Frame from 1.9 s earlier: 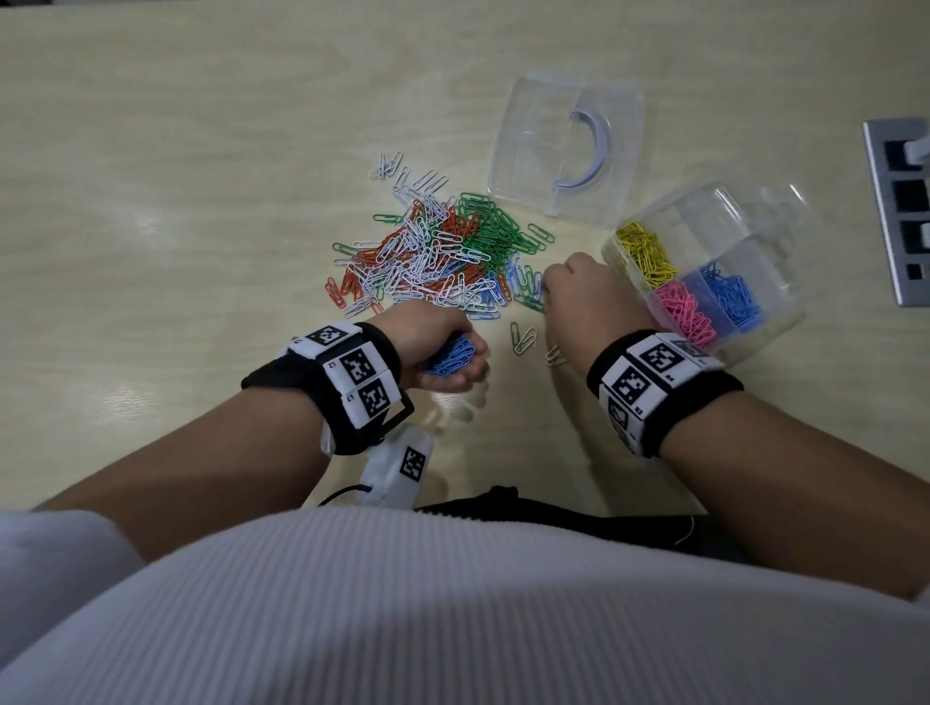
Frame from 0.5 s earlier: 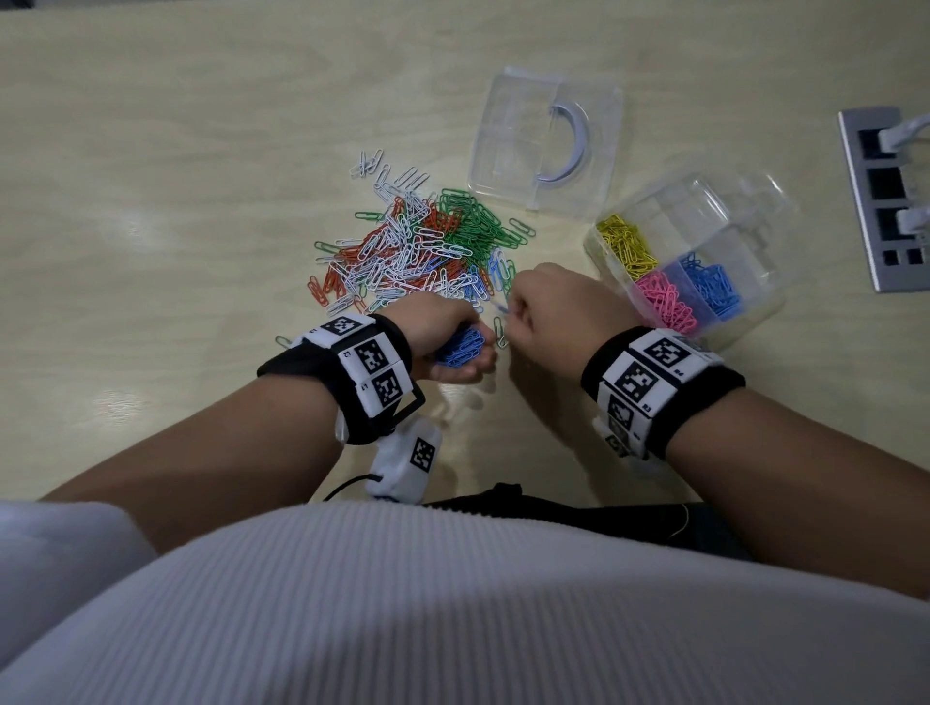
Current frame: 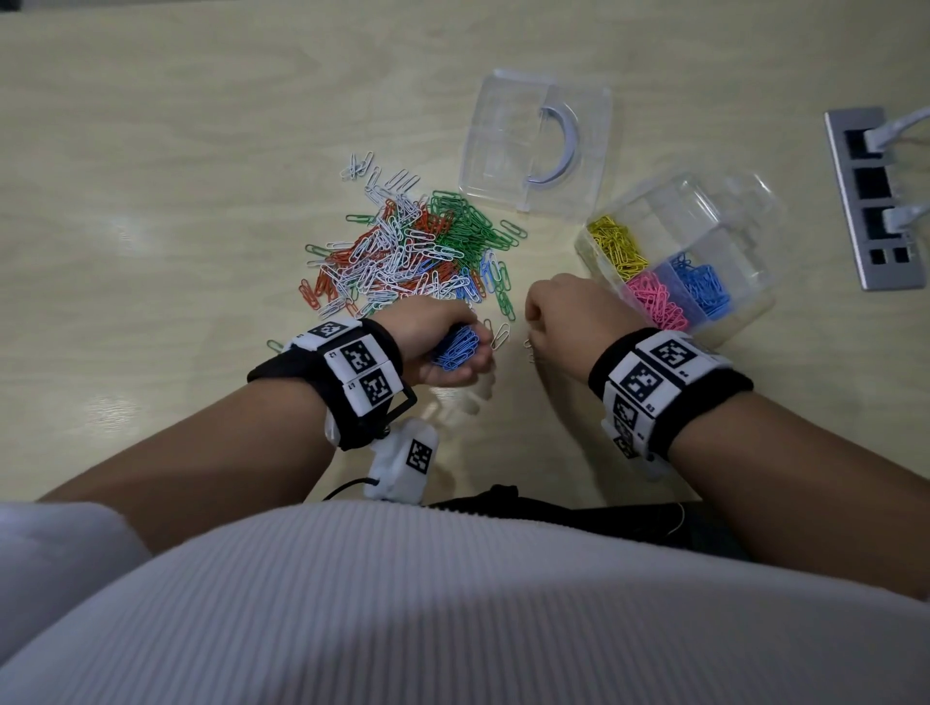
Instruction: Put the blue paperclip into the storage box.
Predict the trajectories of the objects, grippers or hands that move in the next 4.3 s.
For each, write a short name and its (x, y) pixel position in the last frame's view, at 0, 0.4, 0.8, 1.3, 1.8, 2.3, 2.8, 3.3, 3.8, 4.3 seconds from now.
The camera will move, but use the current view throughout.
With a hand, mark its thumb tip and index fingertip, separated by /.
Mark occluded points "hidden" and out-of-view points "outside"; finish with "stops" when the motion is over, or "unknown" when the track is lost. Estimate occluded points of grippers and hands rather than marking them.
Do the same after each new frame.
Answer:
bunch of blue paperclips: (456, 346) (448, 349) (447, 348) (405, 358) (408, 352) (401, 354) (404, 352) (412, 350) stops
blue paperclip: hidden hidden hidden (468, 330) (426, 336) hidden hidden hidden hidden hidden
white paperclip: (514, 321) (532, 330) (532, 330) hidden hidden hidden hidden hidden hidden hidden
left hand: (473, 320)/(486, 337) (462, 324)/(476, 341) (461, 323)/(473, 338) (417, 329)/(432, 347) (417, 328)/(431, 345) (408, 334)/(424, 346) (410, 330)/(429, 344) (423, 330)/(436, 346) (417, 334)/(427, 345) (427, 332)/(437, 346)
right hand: (536, 324)/(530, 317) (555, 306)/(537, 306) (599, 303)/(580, 308) (473, 335)/(473, 318) (429, 335)/(438, 332) (468, 316)/(469, 311) (474, 322)/(476, 309) (430, 319)/(424, 318) (470, 301)/(467, 284) (459, 284)/(474, 283)

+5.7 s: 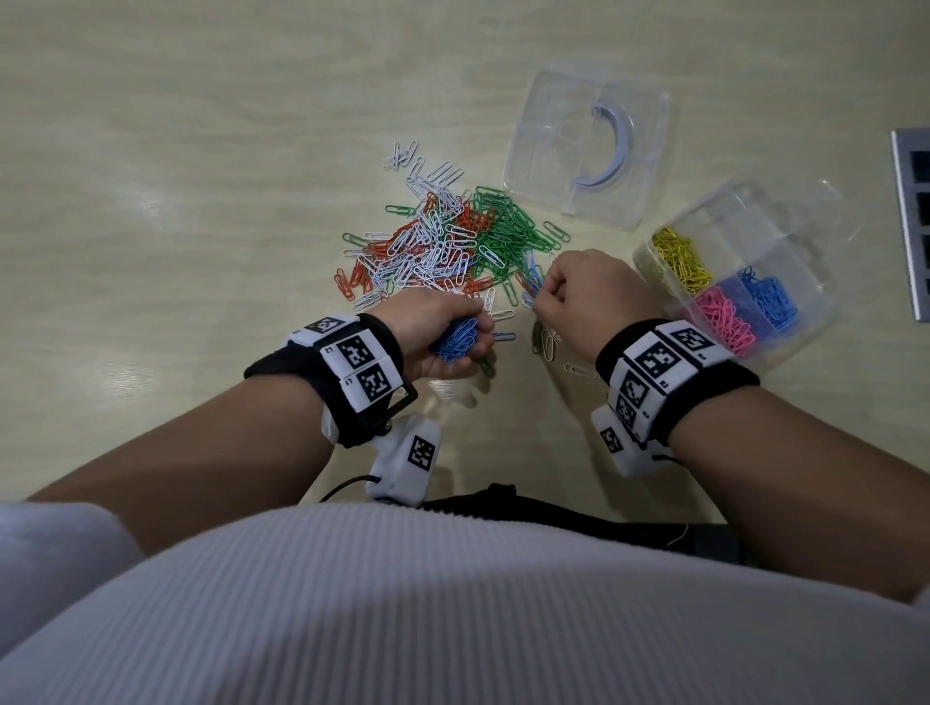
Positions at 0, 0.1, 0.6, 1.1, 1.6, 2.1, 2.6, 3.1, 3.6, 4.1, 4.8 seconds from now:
bunch of blue paperclips: (458, 339) (458, 337) (457, 339) (473, 334) (470, 333) (465, 339) (466, 338) (478, 327) (473, 337) stops
blue paperclip: hidden hidden hidden hidden hidden (529, 264) (531, 266) (496, 306) hidden hidden hidden
left hand: (482, 301)/(490, 326) (480, 299)/(492, 325) (480, 305)/(491, 326) (492, 298)/(504, 321) (487, 300)/(501, 323) (484, 307)/(496, 329) (482, 306)/(494, 326) (499, 297)/(510, 314) (491, 306)/(502, 327) stops
right hand: (542, 292)/(548, 296) (542, 287)/(547, 292) (564, 281)/(574, 276) (529, 293)/(529, 294) (578, 274)/(566, 258) (540, 256)/(542, 261) (535, 271)/(548, 264) (506, 310)/(501, 307) (570, 281)/(555, 273) (521, 292)/(527, 295) (544, 291)/(537, 294)

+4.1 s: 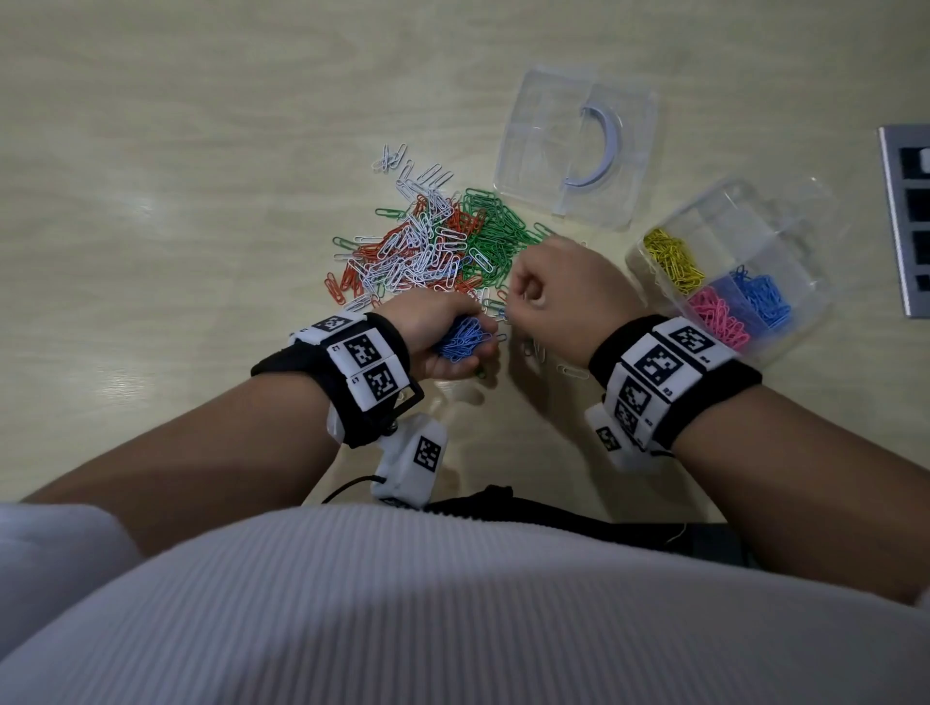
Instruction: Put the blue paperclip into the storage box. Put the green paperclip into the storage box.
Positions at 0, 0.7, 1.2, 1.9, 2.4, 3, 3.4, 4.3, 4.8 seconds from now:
bunch of blue paperclips: (462, 337) (457, 342) (457, 345) (459, 347) (548, 317) (791, 249) hidden hidden hidden
left hand: (479, 306)/(491, 329) (473, 309)/(486, 331) (474, 313)/(487, 337) (475, 315)/(488, 337) (569, 285)/(584, 308) (798, 220)/(831, 240) (848, 228)/(858, 260) (581, 229)/(587, 240) (403, 300)/(408, 310)
right hand: (511, 294)/(516, 297) (535, 293)/(528, 296) (522, 311)/(526, 304) (530, 287)/(530, 302) (610, 271)/(612, 282) (849, 295)/(834, 311) (849, 289)/(841, 308) (676, 287)/(670, 294) (518, 331)/(502, 326)

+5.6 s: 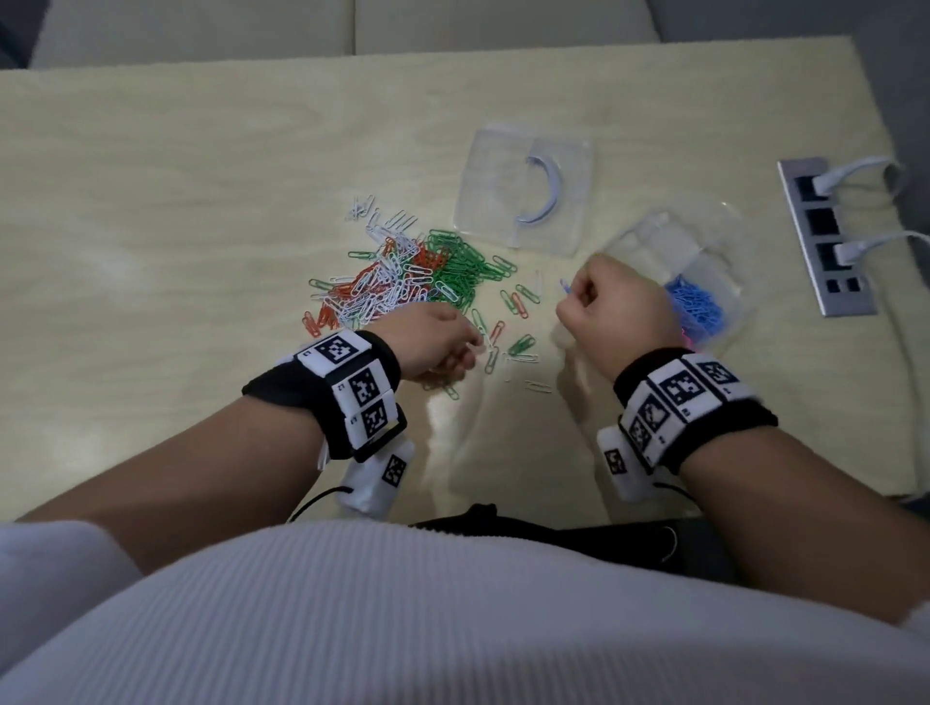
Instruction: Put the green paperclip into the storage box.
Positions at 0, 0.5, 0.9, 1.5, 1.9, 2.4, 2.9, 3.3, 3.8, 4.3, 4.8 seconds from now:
bunch of green paperclips: (459, 267) (459, 267) (459, 267) (459, 267) (459, 267) (459, 267) (459, 267) (447, 272) (459, 259) (395, 323) (389, 330)
left hand: (469, 334)/(479, 347) (417, 293)/(424, 287) (442, 295)/(427, 274) (436, 285)/(447, 281) (505, 283)/(510, 278) (530, 320)/(534, 321) (441, 331)/(446, 336) (390, 312)/(393, 323) (394, 238)/(428, 272) (408, 279)/(415, 298) (412, 285)/(415, 304)
right hand: (571, 296)/(576, 298) (678, 291)/(681, 275) (548, 317)/(539, 303) (529, 306)/(517, 302) (512, 292)/(507, 284) (707, 277)/(705, 277) (513, 283)/(509, 259) (457, 286)/(456, 262) (465, 261)/(459, 246) (488, 251)/(461, 231) (507, 282)/(493, 273)

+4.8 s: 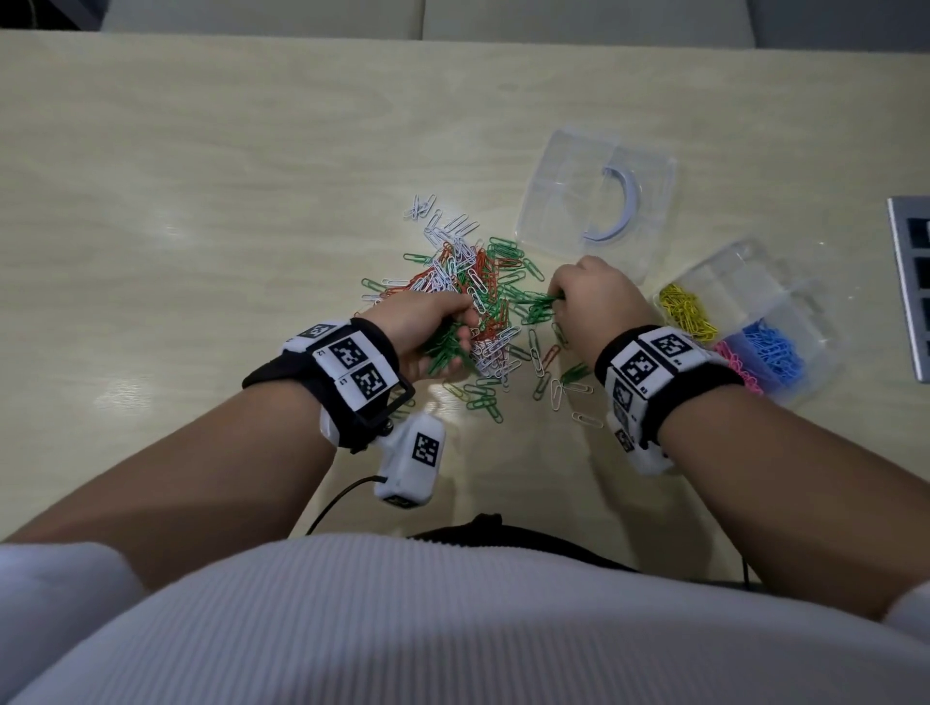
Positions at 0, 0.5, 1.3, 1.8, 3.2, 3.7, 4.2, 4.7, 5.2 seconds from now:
bunch of green paperclips: (443, 345) (464, 340) (444, 341) (461, 338) (471, 348) (465, 354) (462, 357) (472, 362) (466, 364)
left hand: (472, 299)/(474, 322) (475, 293)/(493, 313) (452, 288)/(467, 311) (470, 297)/(490, 310) (465, 282)/(510, 321) (470, 306)/(490, 329) (471, 309)/(488, 333) (476, 311)/(501, 340) (472, 317)/(495, 341)
right hand: (570, 304)/(555, 292) (479, 318)/(459, 304) (552, 306)/(539, 300) (479, 316)/(468, 297) (472, 317)/(475, 321) (578, 345)/(569, 310) (561, 340)/(552, 337) (512, 326)/(512, 332) (540, 339)/(547, 335)

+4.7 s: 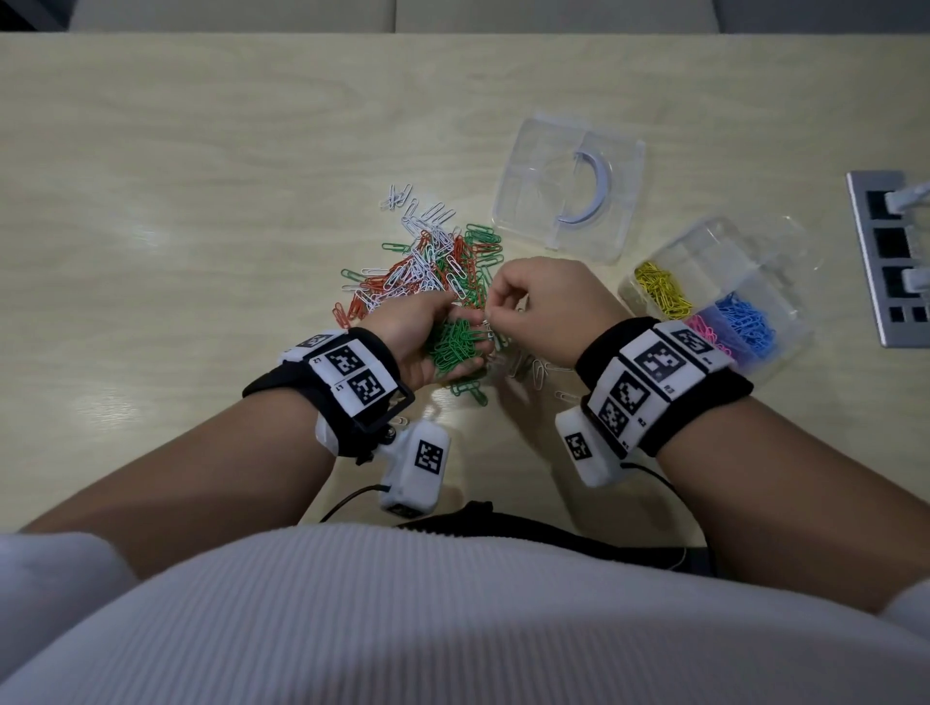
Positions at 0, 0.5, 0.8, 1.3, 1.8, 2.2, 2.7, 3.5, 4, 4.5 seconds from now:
bunch of green paperclips: (453, 345) (447, 347) (435, 349) (437, 350) (469, 350) (468, 357) (469, 359) (479, 360) stops
left hand: (455, 295)/(481, 322) (452, 301)/(474, 323) (440, 305)/(461, 327) (438, 305)/(461, 328) (480, 311)/(499, 332) (479, 321)/(494, 336) (480, 327)/(497, 339) (489, 327)/(502, 335) stops
right hand: (490, 307)/(490, 313) (520, 321)/(527, 317) (560, 336)/(552, 330) (515, 324)/(520, 311) (507, 308)/(495, 304) (555, 330)/(555, 324) (529, 339)/(530, 336) (572, 350)/(567, 346) (568, 329)/(572, 336) (561, 334)/(562, 327)

